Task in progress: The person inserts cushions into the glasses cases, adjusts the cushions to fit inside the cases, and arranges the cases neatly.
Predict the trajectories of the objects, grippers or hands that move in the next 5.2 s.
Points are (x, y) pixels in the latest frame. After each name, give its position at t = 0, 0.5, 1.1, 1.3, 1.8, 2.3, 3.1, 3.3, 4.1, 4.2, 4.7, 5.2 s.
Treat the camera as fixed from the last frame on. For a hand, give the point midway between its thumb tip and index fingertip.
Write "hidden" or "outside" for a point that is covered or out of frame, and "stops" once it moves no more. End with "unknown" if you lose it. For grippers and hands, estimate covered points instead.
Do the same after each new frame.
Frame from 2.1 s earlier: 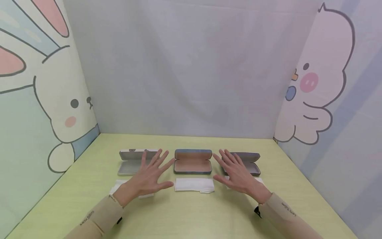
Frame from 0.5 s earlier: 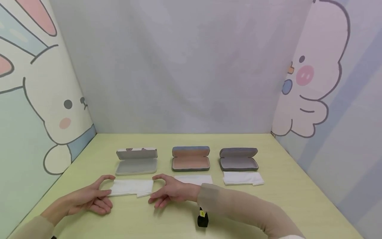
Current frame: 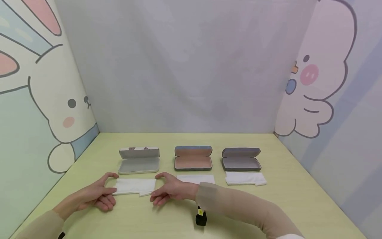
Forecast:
white folded cloth: (135, 187) (134, 187) (134, 187) (134, 183) (137, 164) stops
left hand: (114, 185) (116, 186) (117, 191) (117, 185) (120, 165) (123, 166) (119, 170) (118, 168) (124, 164) stops
right hand: (150, 188) (148, 188) (149, 190) (149, 186) (150, 167) (154, 167) (156, 169) (155, 167) (151, 163) stops

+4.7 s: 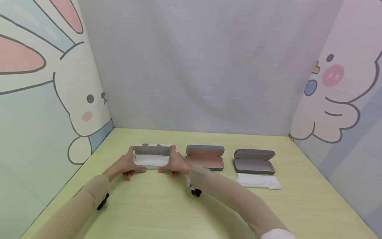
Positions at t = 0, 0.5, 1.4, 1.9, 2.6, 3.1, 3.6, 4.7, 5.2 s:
white folded cloth: (188, 181) (188, 181) (188, 181) (188, 181) (188, 181) (188, 181) (188, 181) (188, 181) (210, 180)
left hand: (139, 160) (137, 160) (139, 162) (139, 163) (139, 163) (138, 164) (147, 158) (185, 181) (188, 180)
right hand: (164, 159) (163, 160) (162, 163) (162, 164) (162, 165) (162, 165) (168, 160) (225, 182) (222, 182)

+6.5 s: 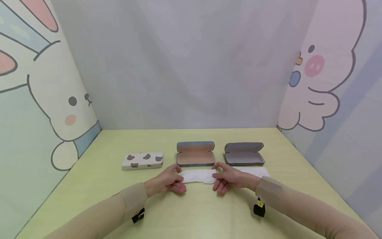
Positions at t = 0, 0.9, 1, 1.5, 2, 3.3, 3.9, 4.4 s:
white folded cloth: (198, 176) (198, 157) stops
left hand: (182, 178) (182, 159) (182, 158) (182, 159) (177, 156) (184, 158) stops
right hand: (212, 176) (212, 156) (212, 156) (211, 157) (212, 154) (207, 157) stops

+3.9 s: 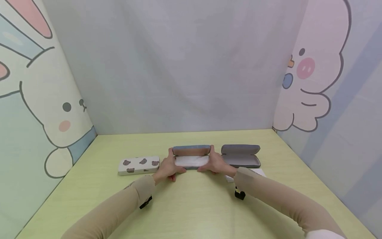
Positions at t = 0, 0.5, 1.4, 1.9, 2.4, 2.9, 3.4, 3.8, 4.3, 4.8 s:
white folded cloth: (257, 172) (257, 172) (257, 172) (257, 172) (257, 172) (257, 172) (251, 174) (248, 174) (248, 175) (247, 170)
left hand: (180, 162) (180, 164) (179, 163) (194, 159) (226, 173) (229, 175) stops
right hand: (203, 160) (202, 162) (202, 163) (215, 152) (259, 169) (268, 177) (266, 175) stops

